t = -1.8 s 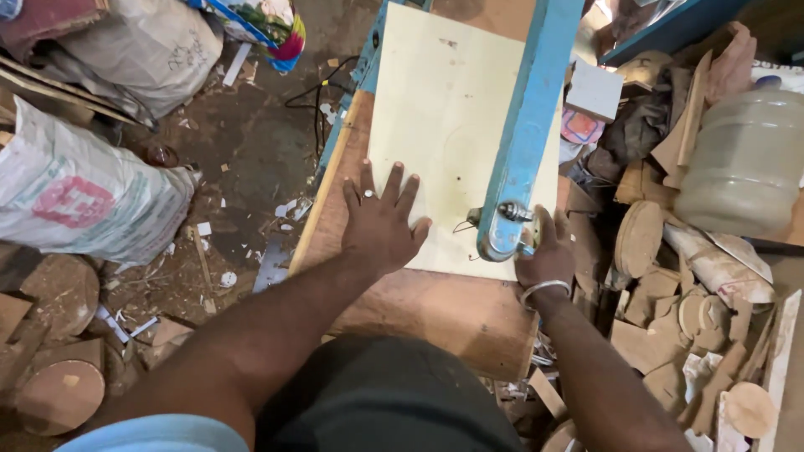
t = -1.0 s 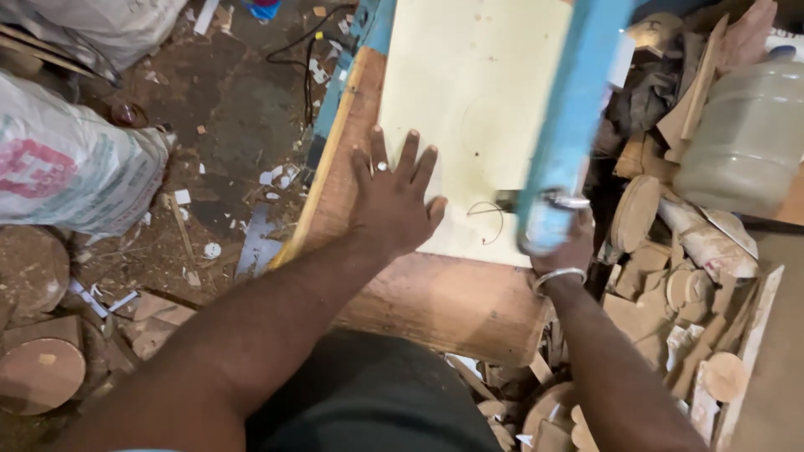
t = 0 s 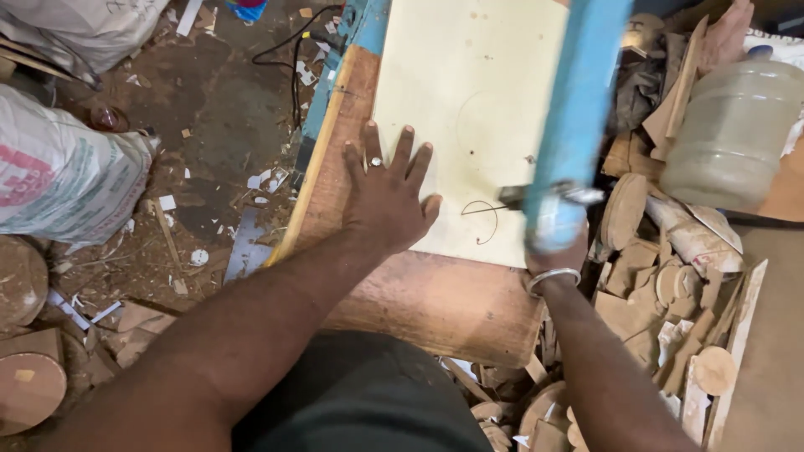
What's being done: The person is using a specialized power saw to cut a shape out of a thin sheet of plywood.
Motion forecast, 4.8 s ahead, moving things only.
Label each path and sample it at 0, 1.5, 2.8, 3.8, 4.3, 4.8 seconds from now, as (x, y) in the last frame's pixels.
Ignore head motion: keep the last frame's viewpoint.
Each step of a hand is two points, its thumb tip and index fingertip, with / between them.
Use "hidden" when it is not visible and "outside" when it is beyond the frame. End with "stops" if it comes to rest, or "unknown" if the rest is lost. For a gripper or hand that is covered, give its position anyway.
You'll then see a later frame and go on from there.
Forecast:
thin cream plywood sheet: (474, 113) (487, 121) (502, 127) (511, 134) (515, 136) (519, 137)
left hand: (435, 196)/(424, 140) (440, 196)/(434, 141) (449, 195)/(449, 137) (451, 192)/(454, 137) (452, 192)/(458, 135) (454, 191)/(461, 135)
right hand: (527, 220)/(557, 201) (532, 236)/(566, 226) (524, 248)/(571, 226) (526, 252)/(568, 242) (528, 252)/(578, 240) (524, 255)/(578, 243)

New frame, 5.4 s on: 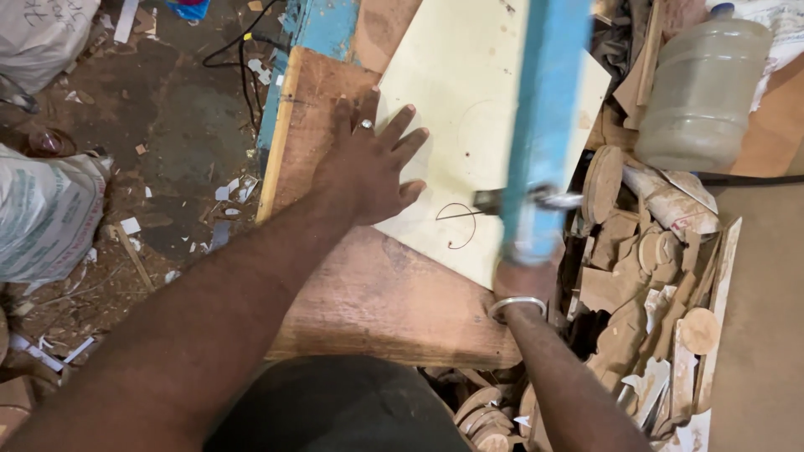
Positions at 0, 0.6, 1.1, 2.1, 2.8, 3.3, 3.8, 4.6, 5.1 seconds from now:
thin cream plywood sheet: (484, 126) (490, 128) (491, 128) (494, 132) (495, 137) (486, 145) (486, 151) (488, 157) (489, 158)
left hand: (420, 185)/(422, 126) (422, 183)/(425, 125) (422, 179)/(426, 122) (426, 173)/(432, 119) (413, 151)/(404, 105) (412, 158)/(402, 108) (413, 154)/(403, 105) (419, 157)/(408, 108) (422, 157)/(410, 108)
right hand: (501, 244)/(553, 226) (502, 244)/(550, 225) (509, 246)/(547, 232) (502, 243)/(531, 230) (494, 246)/(519, 228) (491, 251)/(522, 235) (491, 257)/(523, 238) (492, 262)/(526, 246) (490, 262)/(525, 249)

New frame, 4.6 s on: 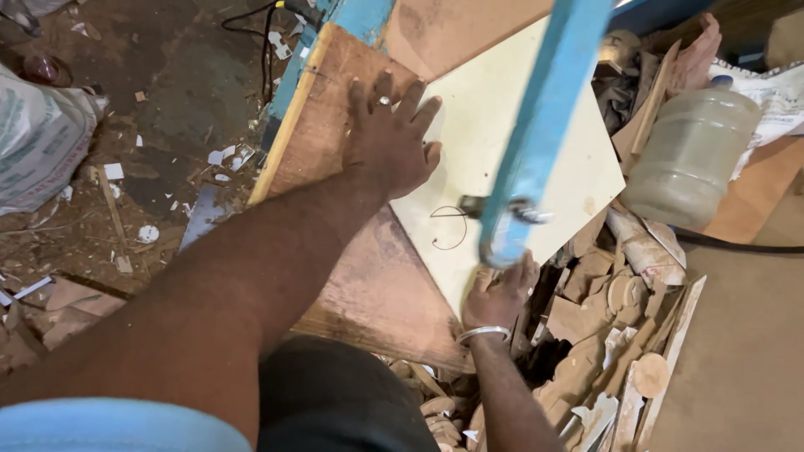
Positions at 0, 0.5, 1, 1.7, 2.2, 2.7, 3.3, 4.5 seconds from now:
thin cream plywood sheet: (501, 158) (502, 160) (506, 164) (507, 170) (508, 174) (512, 176) (528, 176) (531, 191)
left hand: (436, 145)/(433, 95) (438, 145)/(435, 95) (443, 145)/(439, 95) (445, 146)/(443, 95) (450, 145)/(449, 95) (452, 145)/(450, 96) (462, 144)/(462, 95) (469, 149)/(473, 105)
right hand: (486, 263)/(521, 254) (483, 263)/(519, 256) (482, 266)/(514, 256) (478, 270)/(513, 263) (477, 271)/(511, 263) (479, 271)/(512, 261) (486, 278)/(516, 270) (485, 286)/(512, 275)

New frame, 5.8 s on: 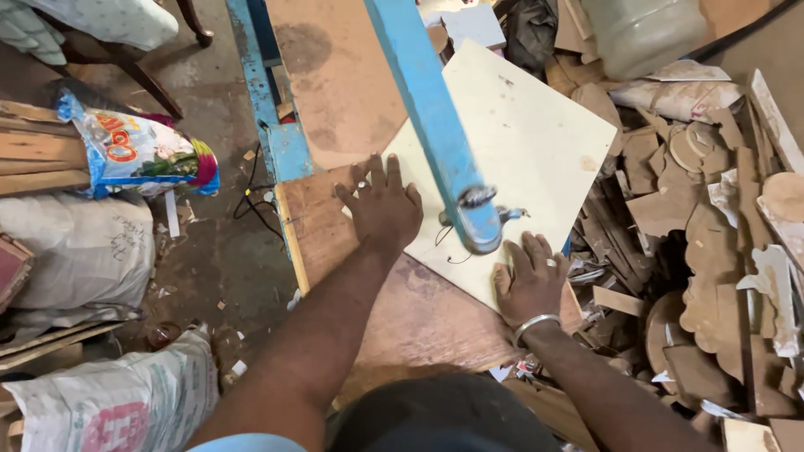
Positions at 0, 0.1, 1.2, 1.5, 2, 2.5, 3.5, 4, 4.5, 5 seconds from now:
thin cream plywood sheet: (485, 172) (483, 172) (484, 180) (485, 181) (488, 180) (488, 181) (492, 185) stops
left hand: (410, 188)/(390, 156) (413, 190)/(389, 157) (420, 191)/(398, 158) (421, 191)/(399, 159) (419, 189)/(398, 158) (421, 189)/(401, 158) (422, 189)/(403, 157) stops

